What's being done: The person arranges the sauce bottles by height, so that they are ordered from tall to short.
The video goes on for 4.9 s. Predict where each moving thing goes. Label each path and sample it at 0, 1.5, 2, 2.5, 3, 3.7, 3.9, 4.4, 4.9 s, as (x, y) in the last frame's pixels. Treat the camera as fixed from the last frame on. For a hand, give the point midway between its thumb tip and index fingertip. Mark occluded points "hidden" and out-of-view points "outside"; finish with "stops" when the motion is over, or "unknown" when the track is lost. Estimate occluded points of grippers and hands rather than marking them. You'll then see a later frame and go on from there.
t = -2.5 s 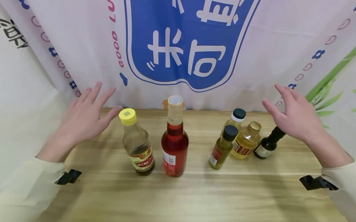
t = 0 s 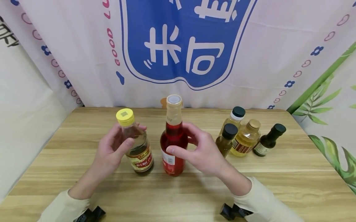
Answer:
tall red sauce bottle with beige neck: (174, 143) (174, 144) (174, 143) (170, 134) (161, 117) (154, 106) (154, 105) (152, 101) (150, 100)
left hand: (132, 130) (133, 134) (132, 137) stops
right hand: (166, 137) (166, 141) (164, 141) (161, 132) (151, 117) (145, 103) (145, 101) (145, 97) (143, 96)

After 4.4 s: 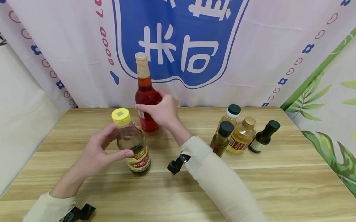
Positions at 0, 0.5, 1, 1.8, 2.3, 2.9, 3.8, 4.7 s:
tall red sauce bottle with beige neck: (147, 100) (146, 100) (145, 99) (142, 97) stops
right hand: (140, 97) (139, 96) (138, 95) (136, 94) (135, 93) (135, 93) (139, 92) (165, 75)

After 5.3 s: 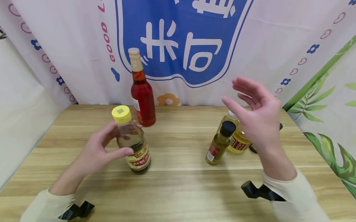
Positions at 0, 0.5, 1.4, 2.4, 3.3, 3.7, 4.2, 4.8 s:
yellow-capped dark sauce bottle: (132, 141) (132, 141) (132, 141) (132, 140) (132, 141) (132, 140) (133, 141) (140, 121)
slim oil bottle with green cap and white collar: (228, 119) (228, 119) (230, 119) (237, 138) stops
left hand: (128, 136) (128, 136) (128, 135) (128, 136) (127, 138) (129, 141) (132, 142) (138, 120)
right hand: (224, 89) (235, 111) (229, 118) (235, 132) stops

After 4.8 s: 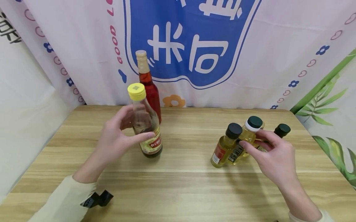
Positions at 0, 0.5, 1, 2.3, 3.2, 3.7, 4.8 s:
yellow-capped dark sauce bottle: (146, 122) (161, 102) (168, 98) (176, 98) stops
left hand: (145, 120) (160, 99) (167, 92) (173, 91) (173, 92) (173, 92) (193, 111)

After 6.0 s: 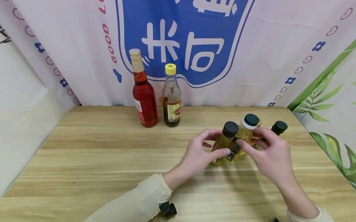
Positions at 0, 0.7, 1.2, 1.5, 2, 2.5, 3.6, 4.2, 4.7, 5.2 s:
slim oil bottle with green cap and white collar: (241, 139) (241, 139) (241, 139) (241, 138) (241, 139) (241, 139) (243, 127) (240, 113) (225, 97) (213, 96)
right hand: (238, 136) (238, 136) (238, 136) (237, 136) (237, 136) (237, 136) (239, 119) (238, 102) (220, 88) (208, 87)

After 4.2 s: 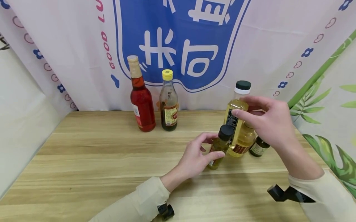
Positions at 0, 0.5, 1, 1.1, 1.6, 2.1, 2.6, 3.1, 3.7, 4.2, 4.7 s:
slim oil bottle with green cap and white collar: (235, 115) (220, 100) (209, 99) (208, 98) (200, 101) (195, 103) (193, 104) stops
right hand: (232, 105) (215, 92) (204, 91) (202, 90) (194, 95) (191, 97) (189, 98) (189, 101) stops

